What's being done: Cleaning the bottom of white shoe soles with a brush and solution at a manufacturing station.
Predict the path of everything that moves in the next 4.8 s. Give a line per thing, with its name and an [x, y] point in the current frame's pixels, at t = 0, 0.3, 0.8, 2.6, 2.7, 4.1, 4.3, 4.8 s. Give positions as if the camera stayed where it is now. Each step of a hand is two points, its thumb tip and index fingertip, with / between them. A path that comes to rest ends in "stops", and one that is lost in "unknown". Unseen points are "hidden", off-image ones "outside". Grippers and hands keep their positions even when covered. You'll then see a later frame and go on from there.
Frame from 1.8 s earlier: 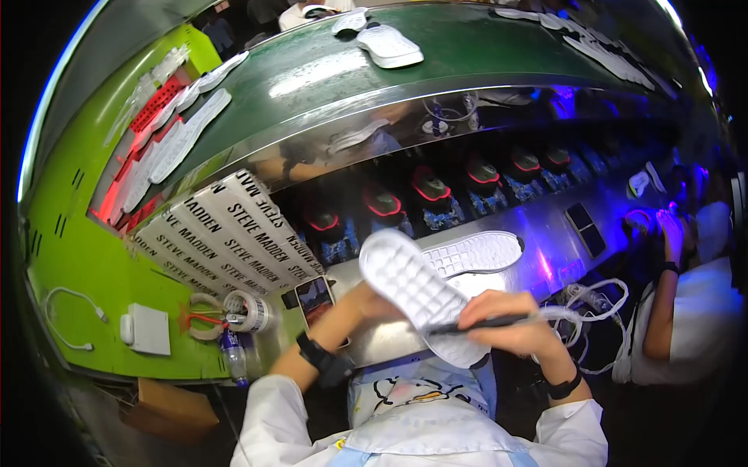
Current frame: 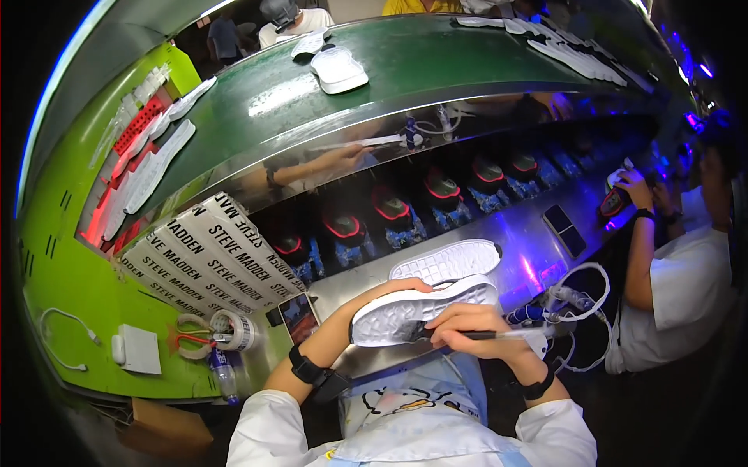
black brush with feed tube: [458, 335] [467, 310] [475, 296] [400, 359] [406, 365] [412, 341] [418, 346] [441, 358]
white shoe sole: [423, 312] [396, 280] [157, 171] stops
white shoe sole: [338, 69] [338, 69] [321, 73] [414, 331] [412, 336] [388, 269] [408, 276] [430, 320]
left hand: [430, 299]/[440, 296] [385, 261]/[401, 258] [329, 78]/[314, 90] [413, 309]/[421, 318] [417, 318]/[422, 327] [356, 274]/[407, 269] [372, 276]/[420, 275] [413, 325]/[427, 304]
right hand: [449, 344]/[446, 345] [478, 303]/[463, 312] [476, 307]/[477, 292] [405, 368]/[393, 363] [405, 366]/[394, 362] [400, 333]/[392, 340] [400, 351]/[395, 351] [424, 368]/[421, 362]

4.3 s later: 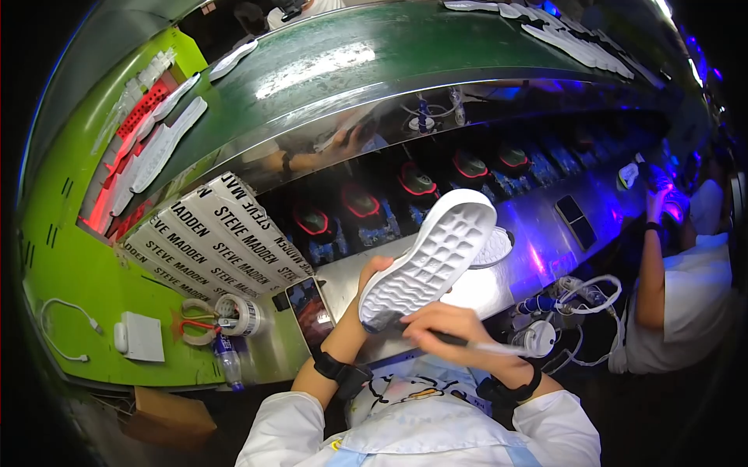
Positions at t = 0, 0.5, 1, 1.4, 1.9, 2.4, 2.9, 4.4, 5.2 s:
black brush with feed tube: [432, 333] [455, 345] [482, 331] [485, 317] [488, 313] [440, 354] [498, 299] [472, 284] [477, 286]
white shoe sole: [427, 259] [450, 305] [430, 309] [420, 310] [397, 317] [368, 261] [163, 145] [165, 146] [154, 154]
left hand: [386, 258]/[436, 259] [428, 311]/[442, 289] [435, 293]/[445, 294] [420, 292]/[437, 292] [390, 305]/[407, 295] [334, 247]/[394, 238] [192, 121]/[188, 110] [188, 135]/[194, 113] [202, 133]/[206, 116]
right hand: [414, 337]/[409, 337] [437, 355]/[435, 349] [466, 336]/[465, 338] [476, 315]/[472, 324] [482, 305]/[477, 317] [435, 362]/[428, 354] [511, 302]/[498, 294] [472, 287]/[466, 278] [476, 283]/[471, 274]

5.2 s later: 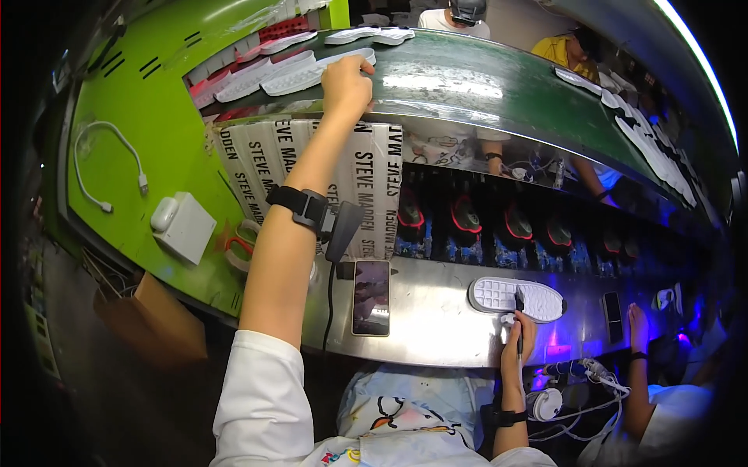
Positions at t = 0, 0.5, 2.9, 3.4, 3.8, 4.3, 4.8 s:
white shoe sole: [313, 72] [330, 73] [302, 78] stops
left hand: [361, 84]/[371, 71] [356, 95]/[358, 70] [363, 74]/[369, 68] [355, 90]/[366, 68] [354, 90]/[367, 70] [344, 83]/[358, 60] [351, 83]/[359, 62]

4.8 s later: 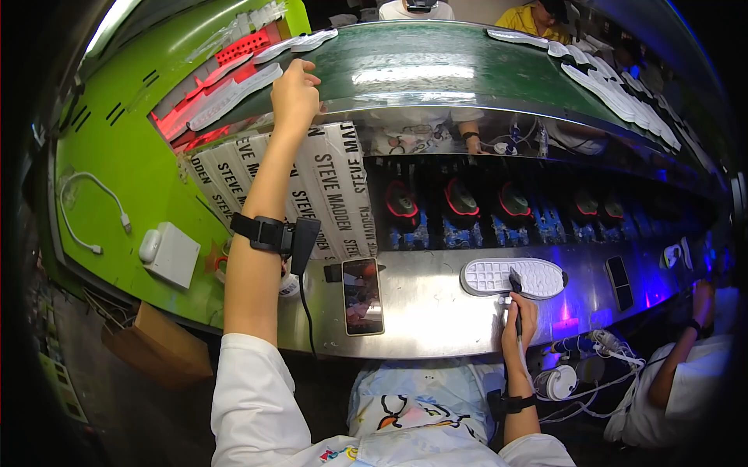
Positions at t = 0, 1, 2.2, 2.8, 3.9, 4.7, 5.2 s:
white shoe sole: [597, 92] [597, 92] [597, 92] [597, 92] [597, 92] [597, 92] [660, 115]
left hand: [308, 89]/[312, 68] [316, 94]/[325, 75] [317, 80]/[328, 69] [311, 92]/[327, 77] [318, 86]/[322, 81] [432, 71]/[425, 68] [569, 91]/[554, 76]

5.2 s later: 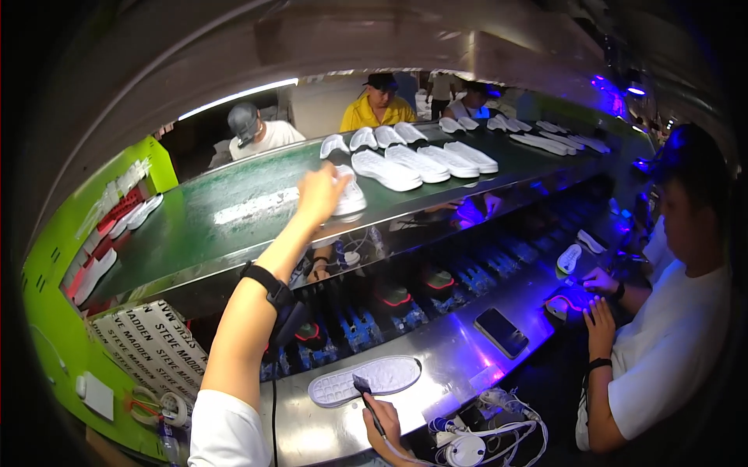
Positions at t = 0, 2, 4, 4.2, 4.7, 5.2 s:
black brush with feed tube: [370, 407] outside [325, 459] [329, 455] outside [372, 454]
white shoe sole: [346, 191] [300, 411] [292, 397] [304, 406] [297, 433] [301, 433]
left hand: [342, 188]/[329, 179] [276, 406]/[311, 407] [280, 403]/[321, 399] [290, 406]/[327, 408] [304, 437]/[322, 425] [323, 419]/[341, 420]
right hand: [365, 412]/[367, 397] outside [310, 454]/[303, 457] [313, 457]/[310, 459] outside [359, 457]/[354, 460]

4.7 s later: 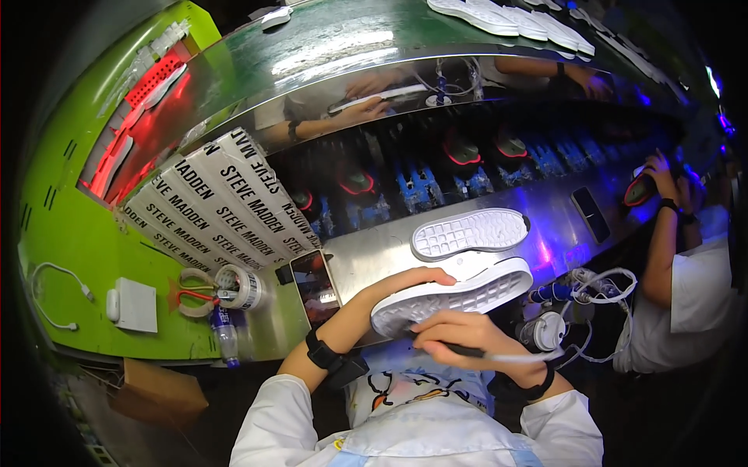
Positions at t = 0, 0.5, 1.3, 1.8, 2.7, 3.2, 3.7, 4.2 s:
black brush with feed tube: [450, 344] [484, 325] [514, 274] [509, 278] [404, 355] [418, 359] [462, 349] [405, 339]
white shoe sole: [451, 298] [430, 297] [253, 55] stops
white shoe sole: [472, 15] [472, 15] [472, 15] [435, 13] [406, 283] [438, 298] [415, 319] [404, 275]
left hand: [427, 303]/[447, 287] [441, 279]/[447, 282] [483, 26]/[469, 4] [403, 24]/[396, 19] [377, 291]/[412, 284] [412, 279]/[437, 283] [417, 291]/[433, 313] [378, 277]/[412, 258]
right hand: [431, 354]/[427, 345] [471, 327]/[463, 332] [504, 288]/[513, 269] [506, 287]/[506, 272] [401, 355]/[395, 346] [417, 369]/[404, 360] [458, 361]/[449, 352] [411, 332]/[405, 322]

